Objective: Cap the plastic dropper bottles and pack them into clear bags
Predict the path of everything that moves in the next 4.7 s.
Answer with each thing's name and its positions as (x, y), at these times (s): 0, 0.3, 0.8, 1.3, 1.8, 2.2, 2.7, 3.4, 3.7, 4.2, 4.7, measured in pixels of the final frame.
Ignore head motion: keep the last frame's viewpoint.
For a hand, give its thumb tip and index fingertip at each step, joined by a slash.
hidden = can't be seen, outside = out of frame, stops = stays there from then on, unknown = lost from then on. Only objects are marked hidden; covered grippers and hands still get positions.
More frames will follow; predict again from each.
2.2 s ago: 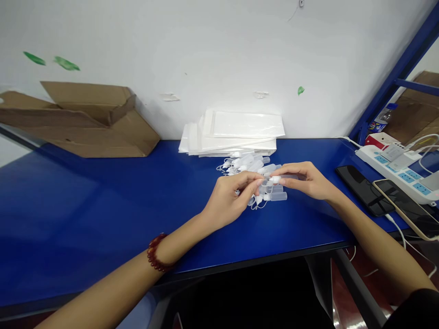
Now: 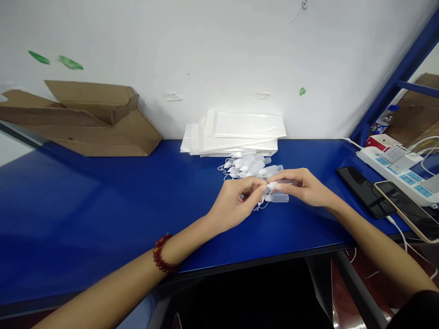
white bubble mailer bag: (247, 124) (247, 124) (247, 124) (247, 124) (247, 124) (247, 124) (243, 125) (247, 141) (281, 165) (295, 154) (309, 156)
plastic dropper bottle: (279, 186) (279, 184) (280, 184) (283, 181) (272, 176) (253, 166) (254, 169) stops
left hand: (266, 186)/(266, 197) (266, 183)/(266, 191) (267, 185)/(265, 192) (260, 180)/(260, 186) (260, 178)/(258, 183) (246, 170)/(244, 170) (235, 162)/(237, 160) (214, 137)/(219, 144) (252, 168)/(253, 171) (242, 154)/(244, 169) (246, 174)/(244, 176)
right hand: (274, 188)/(264, 187) (275, 186)/(266, 184) (277, 185)/(267, 184) (280, 182)/(270, 181) (280, 173)/(272, 173) (294, 155)/(293, 156) (280, 133)/(273, 129) (297, 152)/(286, 128) (268, 185)/(263, 141) (290, 163)/(285, 143) (299, 160)/(291, 147)

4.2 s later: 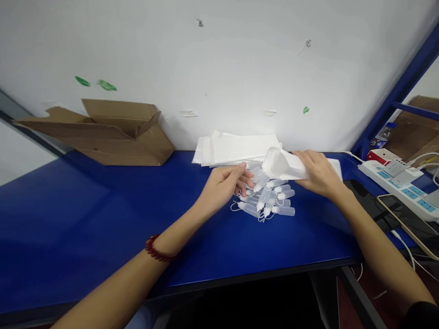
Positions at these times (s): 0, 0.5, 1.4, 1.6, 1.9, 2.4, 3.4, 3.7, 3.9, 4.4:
white bubble mailer bag: (300, 167) (313, 169) (296, 177) (296, 178) (300, 167) (300, 169) (294, 182) (298, 172) (308, 162) (305, 166)
plastic dropper bottle: (249, 209) (249, 209) (249, 209) (249, 209) (249, 209) (249, 209) (249, 209) (249, 209) (249, 209) (249, 222)
left hand: (252, 167)/(252, 180) (253, 184)/(250, 186) (252, 178)/(253, 180) (256, 180)/(264, 179) (246, 174)/(247, 173) (259, 191)/(250, 202) (263, 188)/(264, 193) (256, 179)/(256, 186) (259, 186)/(254, 194) (258, 210)/(249, 219)
right hand: (294, 175)/(290, 156) (303, 172)/(295, 160) (288, 181)/(281, 169) (285, 183)/(278, 170) (291, 174)/(287, 160) (291, 174)/(287, 161) (282, 186)/(271, 175) (292, 176)/(284, 163) (300, 166)/(297, 154) (298, 170)/(293, 157)

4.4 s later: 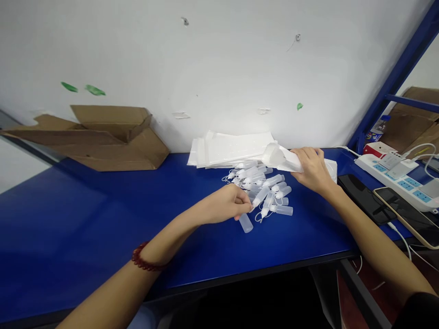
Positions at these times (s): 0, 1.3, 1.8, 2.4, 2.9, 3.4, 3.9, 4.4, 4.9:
white bubble mailer bag: (299, 163) (287, 183) (284, 175) (290, 176) (315, 133) (311, 166) (309, 164) (313, 159) (313, 159)
white bubble mailer bag: (240, 146) (240, 146) (240, 146) (240, 146) (240, 146) (240, 146) (244, 145) (256, 144) (260, 158)
left hand: (254, 208)/(245, 219) (254, 189)/(255, 201) (251, 177)/(247, 183) (254, 186)/(261, 179) (286, 141)/(283, 151) (260, 145)/(261, 144) (237, 158)/(240, 154) (250, 167)/(260, 164) (233, 160)/(235, 160)
right hand: (293, 167)/(288, 155) (273, 187)/(263, 178) (277, 181)/(271, 162) (283, 178)/(263, 178) (321, 145)/(314, 131) (308, 172)/(295, 164) (310, 171)/(293, 163) (290, 165)/(273, 152) (295, 168)/(283, 153)

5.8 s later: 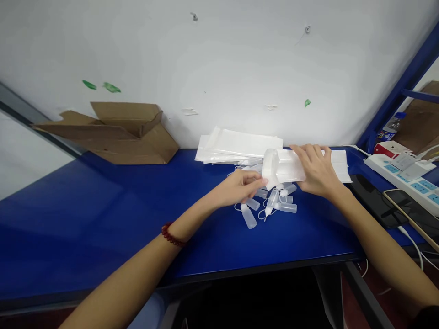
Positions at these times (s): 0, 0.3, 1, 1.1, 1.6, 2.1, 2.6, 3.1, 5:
white bubble mailer bag: (305, 166) (311, 165) (295, 182) (295, 183) (293, 186) (294, 185) (309, 167) (312, 166) (307, 158)
plastic dropper bottle: (252, 203) (256, 201) (254, 180) (254, 180) (254, 180) (257, 183) hidden hidden hidden
left hand: (272, 186)/(264, 194) (277, 193)/(265, 200) (274, 195)/(273, 182) (273, 194)/(272, 180) (273, 194)/(269, 183) (273, 197)/(267, 193) (271, 177)/(265, 186) (272, 199)/(264, 204) unknown
right hand: (299, 172)/(290, 148) (301, 173)/(294, 150) (281, 193)/(269, 165) (280, 194)/(268, 164) (280, 197)/(265, 169) (281, 192)/(265, 175) (302, 174)/(289, 159) (302, 173)/(293, 158) (300, 174)/(290, 154)

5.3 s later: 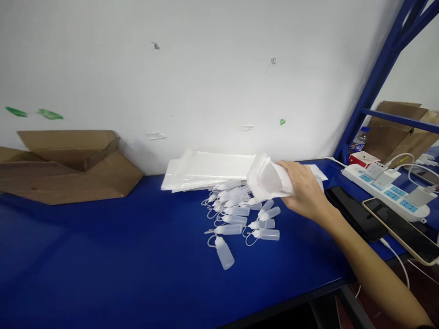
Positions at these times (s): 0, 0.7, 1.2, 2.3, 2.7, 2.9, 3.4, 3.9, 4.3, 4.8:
white bubble mailer bag: (283, 179) (290, 186) (295, 185) (270, 217) (285, 188) (284, 189) (282, 195) (277, 207) (273, 214) (270, 210)
plastic dropper bottle: (230, 229) (230, 229) (230, 229) (230, 229) (230, 229) (230, 229) (229, 230) (232, 213) hidden hidden
plastic dropper bottle: (264, 224) (264, 224) (264, 225) (227, 215) hidden hidden hidden hidden hidden hidden
right hand: (283, 189)/(272, 170) (283, 190)/(271, 174) (286, 187)/(275, 175) (260, 220)/(243, 207) (280, 193)/(269, 178) (279, 194)/(269, 178) (278, 198)/(265, 184) (275, 208)/(258, 195) (264, 221)/(243, 207) (265, 218)/(246, 198)

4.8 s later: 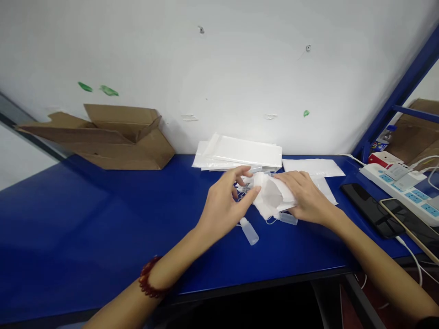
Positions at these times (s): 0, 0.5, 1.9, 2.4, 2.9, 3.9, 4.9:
white bubble mailer bag: (292, 193) (290, 194) (338, 159) (323, 161) (324, 161) (338, 158) (338, 158)
white bubble mailer bag: (245, 151) (245, 151) (245, 151) (245, 151) (245, 151) (258, 145) (284, 174)
left hand: (259, 188)/(259, 180) (264, 186)/(258, 203) unknown
right hand: (284, 200)/(269, 180) (285, 196)/(268, 185) (314, 155)/(320, 144) (309, 179)/(304, 165) (316, 173)/(308, 163) (300, 169)/(294, 154) (296, 185)/(294, 151)

